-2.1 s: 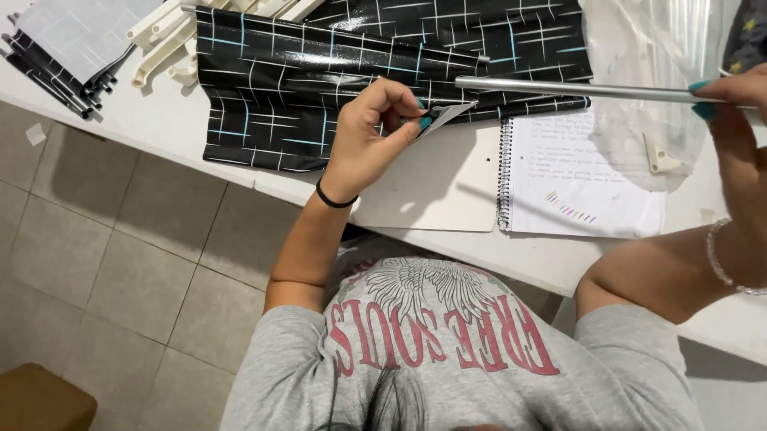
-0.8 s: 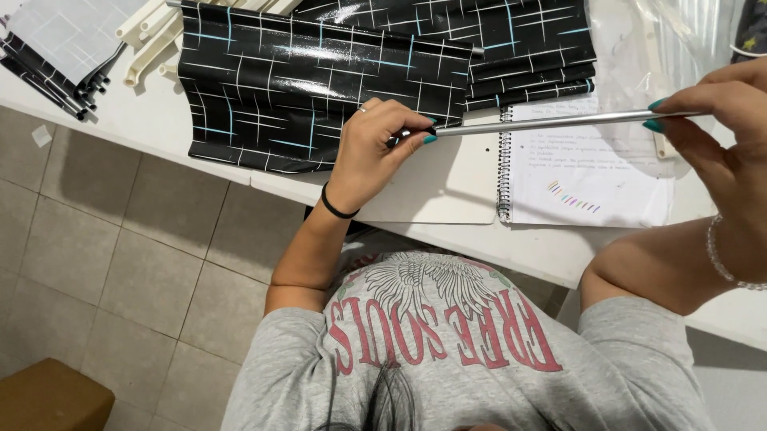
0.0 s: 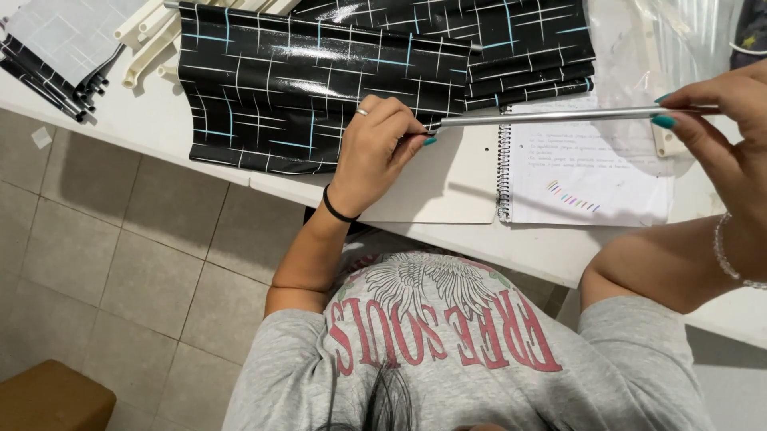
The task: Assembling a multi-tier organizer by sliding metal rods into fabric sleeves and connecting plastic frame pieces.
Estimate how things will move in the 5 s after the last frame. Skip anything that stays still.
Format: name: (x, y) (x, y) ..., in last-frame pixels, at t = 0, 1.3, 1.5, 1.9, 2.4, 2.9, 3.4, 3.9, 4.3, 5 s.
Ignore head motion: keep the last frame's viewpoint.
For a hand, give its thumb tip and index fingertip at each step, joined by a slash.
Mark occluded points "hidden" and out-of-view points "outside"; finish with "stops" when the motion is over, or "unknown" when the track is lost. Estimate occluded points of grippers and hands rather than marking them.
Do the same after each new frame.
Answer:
black patterned fabric panel: (314, 86) (312, 88) (312, 88) (312, 89) (312, 89) (313, 88) (312, 89) (312, 83) (311, 86) (287, 99)
silver metal rod: (581, 115) (572, 126) (579, 121) (572, 122) (572, 122) (571, 124) (566, 124) (528, 127) (479, 127) (497, 106)
left hand: (428, 131)/(418, 135) (430, 128)/(413, 136) (431, 132)/(413, 137) (431, 129)/(416, 136) (432, 132)/(418, 135) (433, 131)/(428, 126) (433, 139)/(427, 132) (458, 133)/(447, 131) (443, 116)/(445, 136) (399, 106)/(417, 128)
right hand: (662, 109)/(670, 93) (646, 117)/(651, 111) (656, 114)/(656, 107) (645, 112)/(648, 111) (639, 114)/(645, 111) (647, 119)/(651, 103) (632, 109)/(638, 102) (551, 127)/(555, 114) (491, 134)/(480, 120) (575, 105)/(569, 104)

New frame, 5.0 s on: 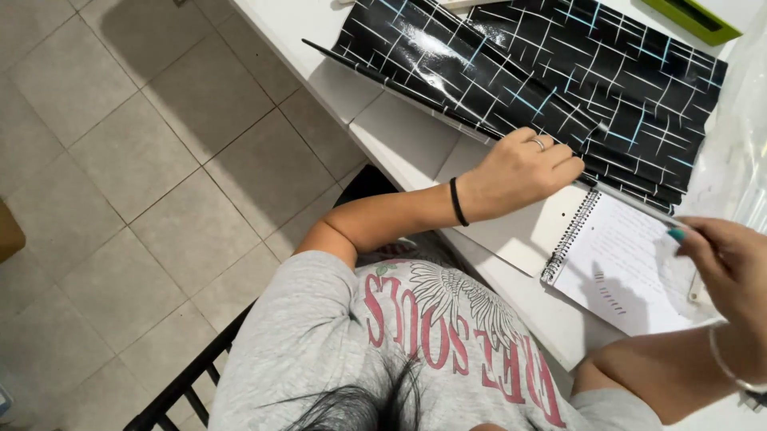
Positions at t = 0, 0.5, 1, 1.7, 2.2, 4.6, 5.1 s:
left hand: (556, 145)/(559, 172) (584, 166)/(576, 186) (572, 162)/(568, 186) stops
right hand: (678, 228)/(669, 224) (629, 220)/(622, 210) (637, 214)/(635, 228) (621, 206)/(627, 225) (610, 208)/(624, 206) (630, 162)/(648, 142) (609, 167)/(628, 150)

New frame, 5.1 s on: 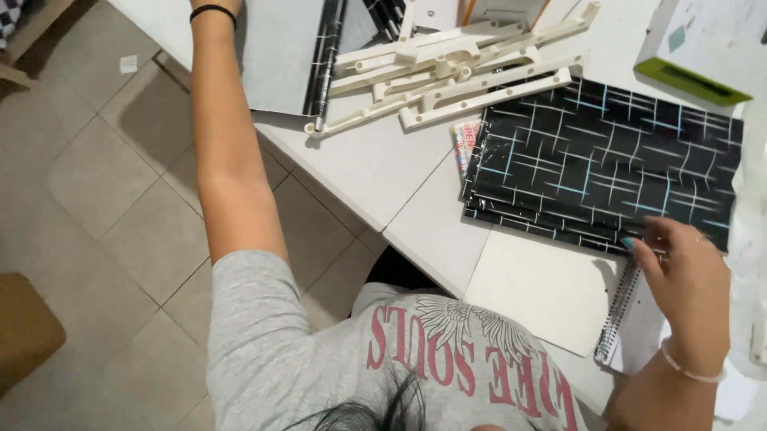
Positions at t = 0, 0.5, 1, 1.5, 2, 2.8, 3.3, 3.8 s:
black patterned fabric panel: (602, 162) (602, 162) (599, 171) (591, 170) (596, 169) (645, 165) (560, 176) (507, 183)
silver metal rod: hidden hidden hidden hidden hidden outside (766, 336) (755, 276)
right hand: (633, 244)/(649, 224) (638, 266)/(659, 242) outside/(747, 361) outside outside outside unknown

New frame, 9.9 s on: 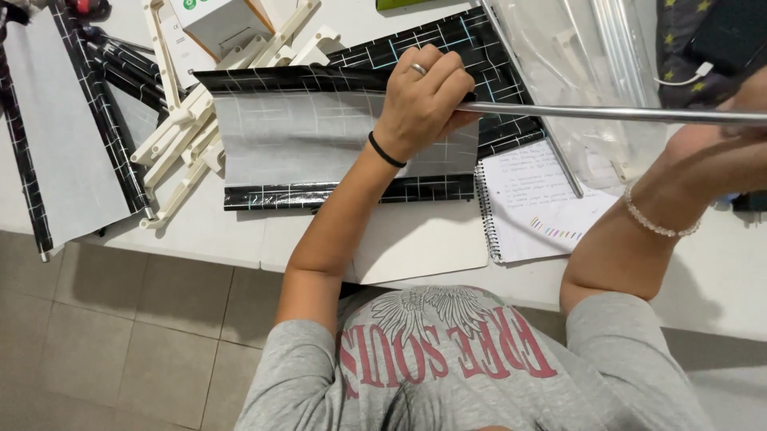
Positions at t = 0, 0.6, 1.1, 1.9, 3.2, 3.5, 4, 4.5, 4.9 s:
black patterned fabric panel: (342, 138) (353, 144) (356, 144) (389, 146) (407, 162) stops
silver metal rod: (617, 114) (619, 112) (622, 114) (553, 52) (516, 55) (511, 53) (501, 49) (415, 137) (403, 156)
left hand: (480, 115)/(460, 91) (487, 112)/(464, 93) (476, 110)/(464, 90) (471, 71)/(481, 66) (476, 82)/(492, 75) (482, 97)/(470, 97) (477, 92)/(485, 87) (475, 87)/(475, 90) (476, 85)/(473, 86)
right hand: outside (748, 104)/(698, 106) (761, 104)/(701, 112) (532, 82)/(503, 71) (492, 88)/(499, 92) (493, 92)/(496, 95) (499, 92)/(506, 89) (496, 107)/(502, 101) (499, 97)/(503, 94)

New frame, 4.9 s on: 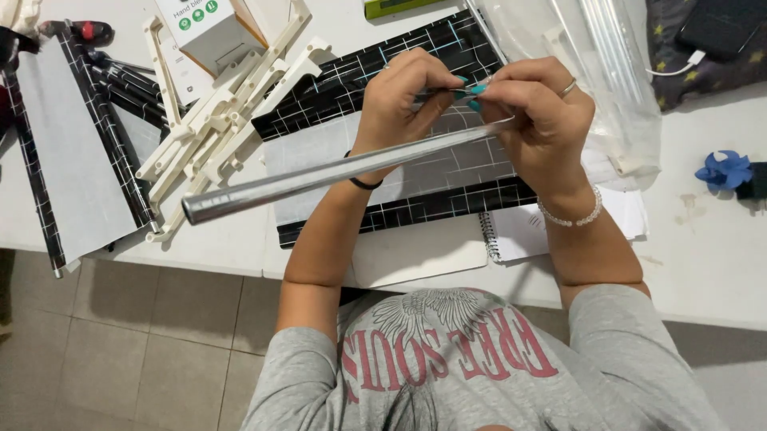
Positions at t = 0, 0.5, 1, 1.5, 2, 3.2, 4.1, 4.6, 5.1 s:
black patterned fabric panel: (395, 162) (396, 161) (394, 162) (389, 162) (365, 168) (383, 161) (383, 158) (339, 150) (346, 159)
silver metal rod: (389, 158) (402, 167) (404, 173) (383, 139) (512, 50) (636, 79) (623, 69) (576, 55) (548, 47)
left hand: (458, 85)/(454, 86) (448, 83)/(451, 79) (445, 79)/(449, 78) (453, 84)/(455, 85) (486, 87)/(476, 60) (479, 88)/(471, 66) (475, 91)/(471, 68) (452, 56)/(458, 70) (453, 55)/(455, 68)
right hand: (480, 95)/(483, 91) (479, 96)/(474, 94) (479, 98)/(473, 91) (471, 93)/(482, 85) (476, 86)/(486, 90) outside/(721, 90) (604, 73)/(567, 64) unknown

